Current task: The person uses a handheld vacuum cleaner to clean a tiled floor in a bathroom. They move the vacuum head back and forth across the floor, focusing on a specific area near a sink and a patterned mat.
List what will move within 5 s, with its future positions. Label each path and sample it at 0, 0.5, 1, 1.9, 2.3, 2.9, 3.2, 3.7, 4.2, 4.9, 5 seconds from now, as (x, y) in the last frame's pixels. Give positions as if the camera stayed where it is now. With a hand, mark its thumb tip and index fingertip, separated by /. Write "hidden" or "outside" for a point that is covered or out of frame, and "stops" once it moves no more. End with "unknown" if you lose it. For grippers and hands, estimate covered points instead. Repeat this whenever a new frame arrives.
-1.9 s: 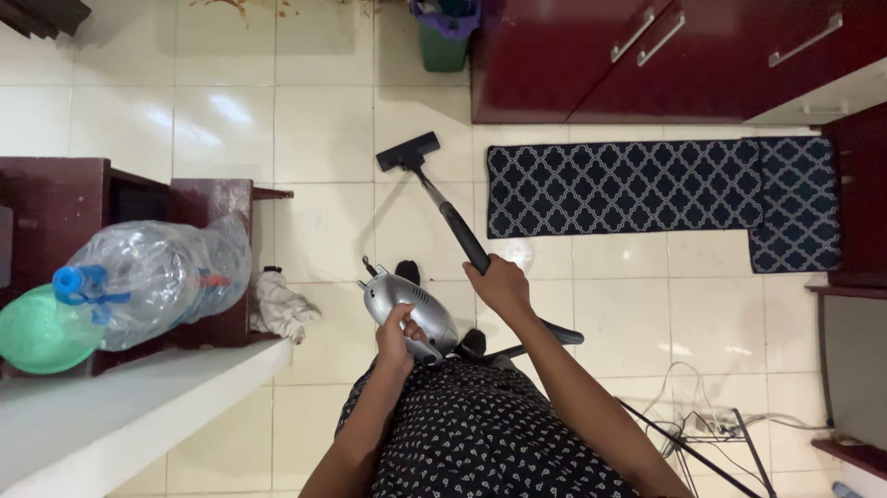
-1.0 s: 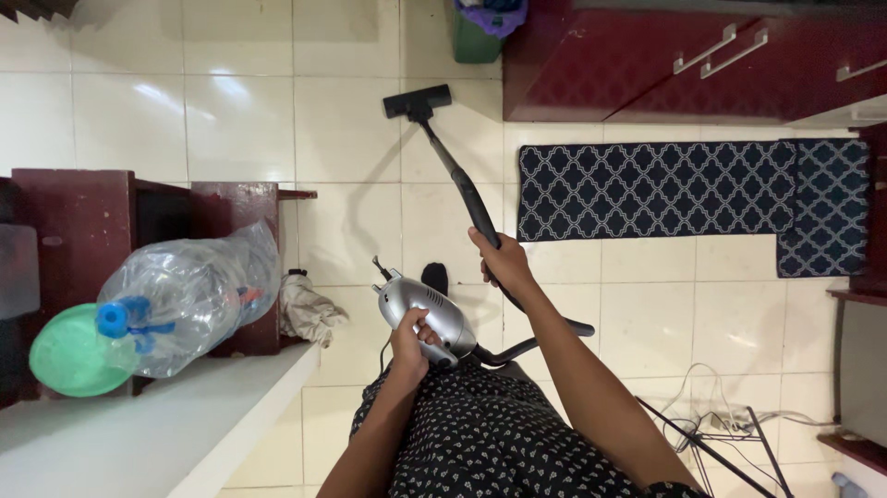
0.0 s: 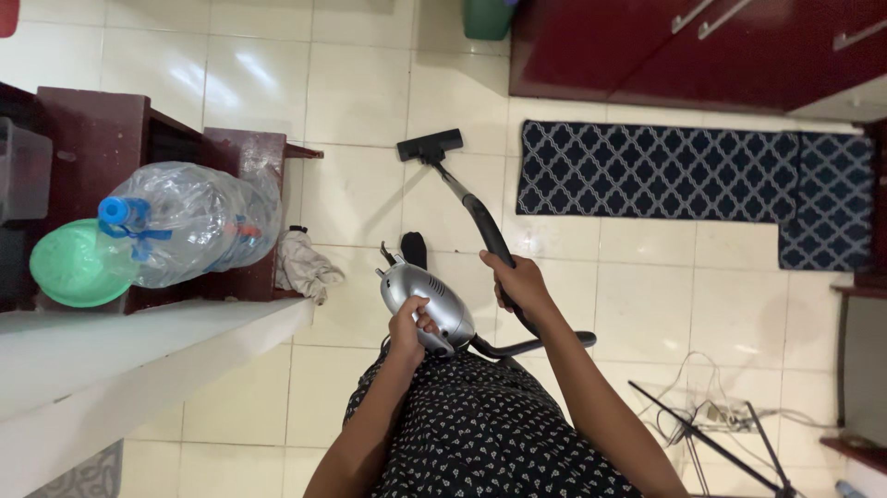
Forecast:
silver handheld vacuum cleaner body: (427, 303) (397, 259) (389, 252) (417, 303) (394, 296) (363, 263) (373, 271) (396, 296) (395, 301) (371, 269) (369, 267)
black vacuum wand with floor head: (471, 203) (432, 115) (430, 117) (472, 232) (446, 194) (396, 102) (407, 127) (444, 204) (451, 226) (435, 126) (434, 116)
left hand: (424, 298)/(418, 311) (388, 253)/(384, 265) (380, 246)/(377, 256) (408, 295)/(403, 307) (382, 287)/(379, 299) (348, 260)/(345, 271) (359, 265)/(355, 276) (384, 287)/(379, 298) (388, 292)/(381, 302) (358, 264)/(353, 276) (355, 260)/(350, 270)
right hand: (483, 253)/(498, 277) (439, 162)/(456, 184) (444, 172)/(456, 188) (488, 291)/(506, 309) (459, 253)/(474, 270) (409, 157)/(421, 175) (419, 184)/(430, 200) (457, 269)/(468, 288) (456, 290)/(466, 310) (437, 184)/(445, 203) (436, 174)/(444, 192)

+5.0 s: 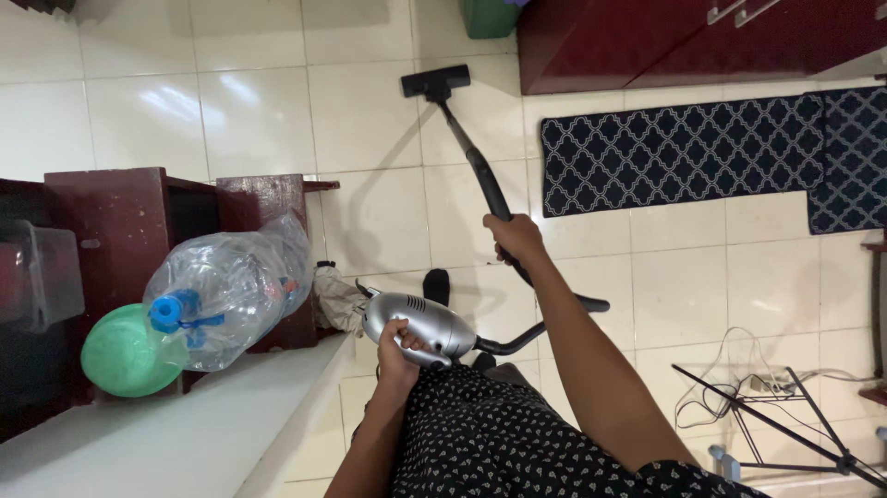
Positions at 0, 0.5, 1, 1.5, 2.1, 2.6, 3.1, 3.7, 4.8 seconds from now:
silver handheld vacuum cleaner body: (419, 326) (423, 329) (438, 353) (436, 355) (422, 325) (407, 320) (431, 349) (429, 366) (379, 321)
black vacuum wand with floor head: (475, 158) (487, 194) (504, 271) (510, 284) (473, 203) (457, 168) (500, 231) (508, 292) (452, 155)
left hand: (403, 322)/(399, 333) (410, 324)/(405, 335) (424, 344)/(419, 357) (423, 346)/(417, 359) (406, 319)/(403, 331) (388, 315)/(384, 327) (417, 342)/(412, 353) (418, 359)/(413, 371) (364, 315)/(360, 328)
right hand: (486, 223)/(496, 241) (496, 259)/(508, 277) (520, 347)/(534, 363) (526, 356)/(542, 374) (489, 270)/(502, 285) (465, 237)/(480, 249) (501, 289)/(506, 302) (512, 355)/(515, 360) (451, 209)/(463, 232)

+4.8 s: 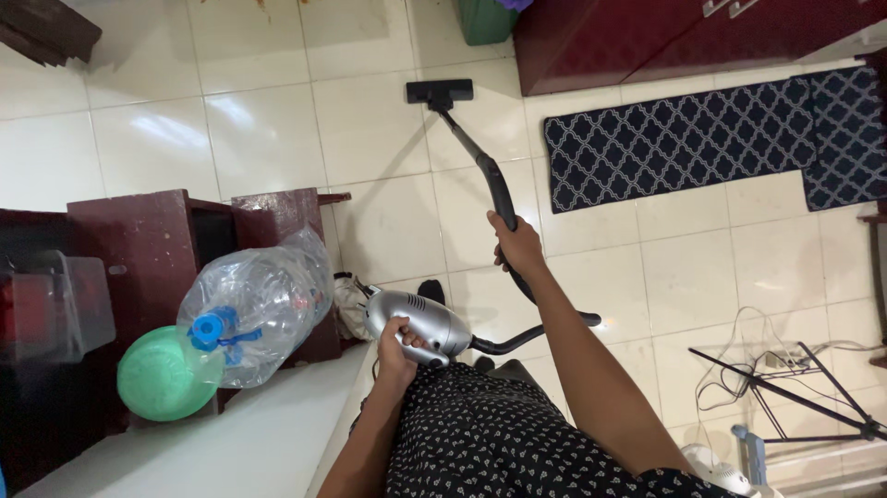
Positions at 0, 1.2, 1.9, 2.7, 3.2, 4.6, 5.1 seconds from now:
silver handheld vacuum cleaner body: (419, 324) (458, 357) (429, 319) (459, 329) (528, 315) (487, 286) (517, 333)
black vacuum wand with floor head: (485, 162) (558, 268) (507, 214) (558, 221) (617, 258) (544, 181) (618, 266)
left hand: (404, 319)/(401, 331) (447, 348)/(441, 361) (413, 307)/(407, 320) (445, 318)/(443, 330) (524, 308)/(517, 320) (476, 279)/(473, 292) (507, 325)/(502, 336)
right hand: (487, 212)/(497, 234) (564, 320)/(569, 341) (511, 261)/(519, 285) (573, 274)/(585, 289) (637, 311)/(651, 324) (557, 232)/(570, 249) (633, 324)/(648, 346)

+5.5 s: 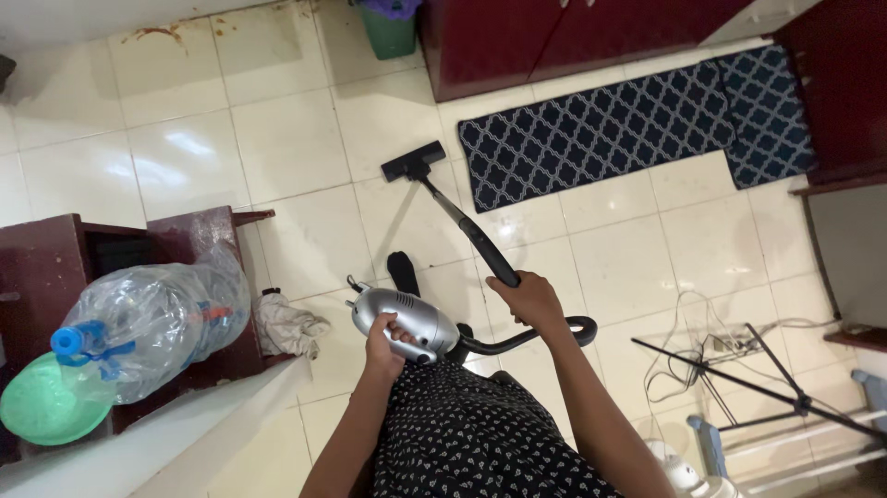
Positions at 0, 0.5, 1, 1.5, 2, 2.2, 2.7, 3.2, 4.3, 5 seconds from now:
silver handheld vacuum cleaner body: (406, 322) (375, 282) (376, 288) (411, 341) (402, 346) (378, 342) (312, 308) (290, 273) (298, 258) (321, 317)
black vacuum wand with floor head: (466, 224) (421, 152) (420, 172) (446, 250) (440, 256) (416, 232) (345, 179) (328, 145) (310, 100) (352, 197)
left hand: (392, 314)/(389, 327) (360, 279)/(358, 292) (360, 284)/(359, 296) (398, 334)/(396, 347) (396, 343)/(395, 355) (374, 339)/(373, 349) (307, 301)/(309, 311) (293, 258)/(295, 269) (300, 242)/(306, 251) (333, 296)/(337, 305)
right hand: (487, 281)/(506, 300) (443, 208)/(461, 224) (445, 230)/(456, 241) (469, 310)/(479, 323) (465, 319)/(473, 331) (441, 292)/(451, 303) (368, 237)/(378, 245) (354, 199)/(363, 209) (339, 135)/(362, 157) (385, 255)/(404, 271)

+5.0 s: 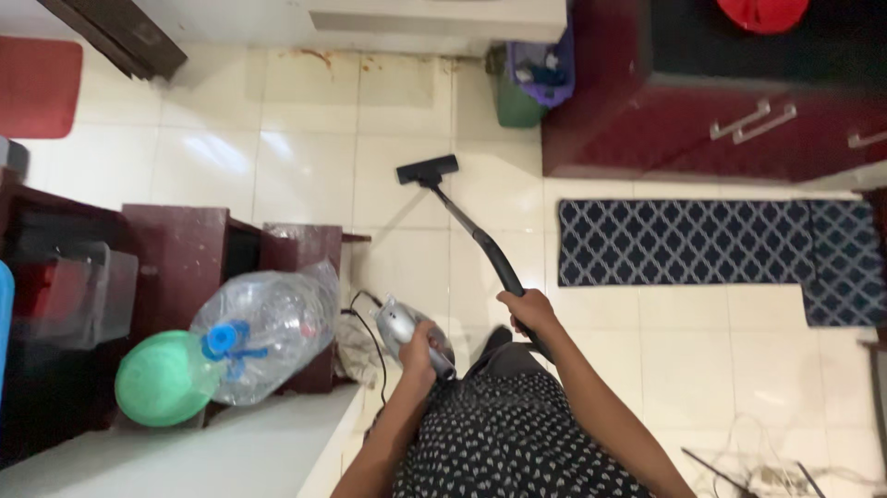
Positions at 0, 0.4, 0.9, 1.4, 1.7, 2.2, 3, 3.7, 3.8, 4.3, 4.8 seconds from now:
silver handheld vacuum cleaner body: (413, 339) (442, 344) (466, 369) (439, 336) (413, 310) (397, 312) (447, 348) (443, 356) (433, 350) (393, 290) (382, 279)
black vacuum wand with floor head: (481, 237) (505, 280) (529, 314) (481, 251) (447, 193) (432, 173) (504, 276) (504, 288) (495, 272) (431, 183) (419, 136)
left hand: (430, 322)/(430, 331) (463, 337)/(457, 343) (470, 358)/(463, 368) (441, 328)/(436, 340) (407, 300)/(404, 310) (385, 301)/(384, 311) (444, 341)/(440, 351) (440, 350)/(434, 361) (428, 344)/(423, 354) (385, 286)/(381, 296) (368, 277)/(366, 286)
right hand: (498, 298)/(512, 317) (530, 343)/(541, 361) (558, 383)/(574, 401) (509, 309)/(522, 326) (471, 252)/(484, 270) (452, 226)/(464, 241) (523, 345)/(532, 362) (525, 360)/(535, 377) (514, 341)/(524, 357) (453, 243)/(464, 257) (433, 185)/(446, 201)

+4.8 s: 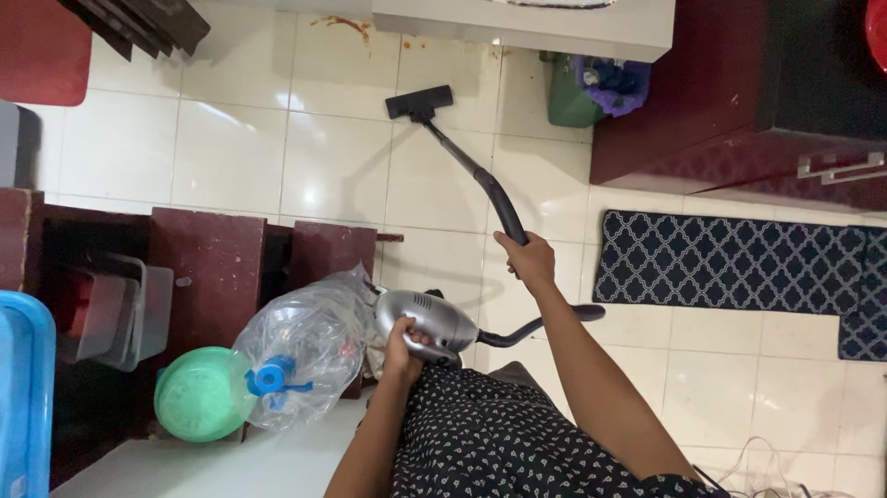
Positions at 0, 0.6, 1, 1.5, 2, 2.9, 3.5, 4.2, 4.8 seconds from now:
silver handheld vacuum cleaner body: (425, 322) (454, 361) (474, 410) (472, 406) (437, 363) (424, 358) (475, 411) (468, 390) (426, 316)
black vacuum wand with floor head: (482, 176) (508, 270) (545, 354) (537, 349) (482, 263) (464, 246) (546, 350) (535, 327) (480, 207)
left hand: (411, 319)/(409, 328) (442, 359)/(441, 368) (468, 403)/(464, 411) (465, 402)/(462, 410) (423, 361)/(422, 371) (412, 355)/(409, 362) (474, 406)/(470, 413) (467, 388)/(462, 394) (417, 313)/(414, 322)
right hand: (496, 236)/(508, 252) (530, 337)/(538, 354) (570, 425)/(577, 439) (560, 419)/(567, 433) (506, 326)/(515, 341) (494, 310)/(505, 325) (570, 420)/(578, 435) (557, 398)/(563, 410) (504, 272)/(513, 289)

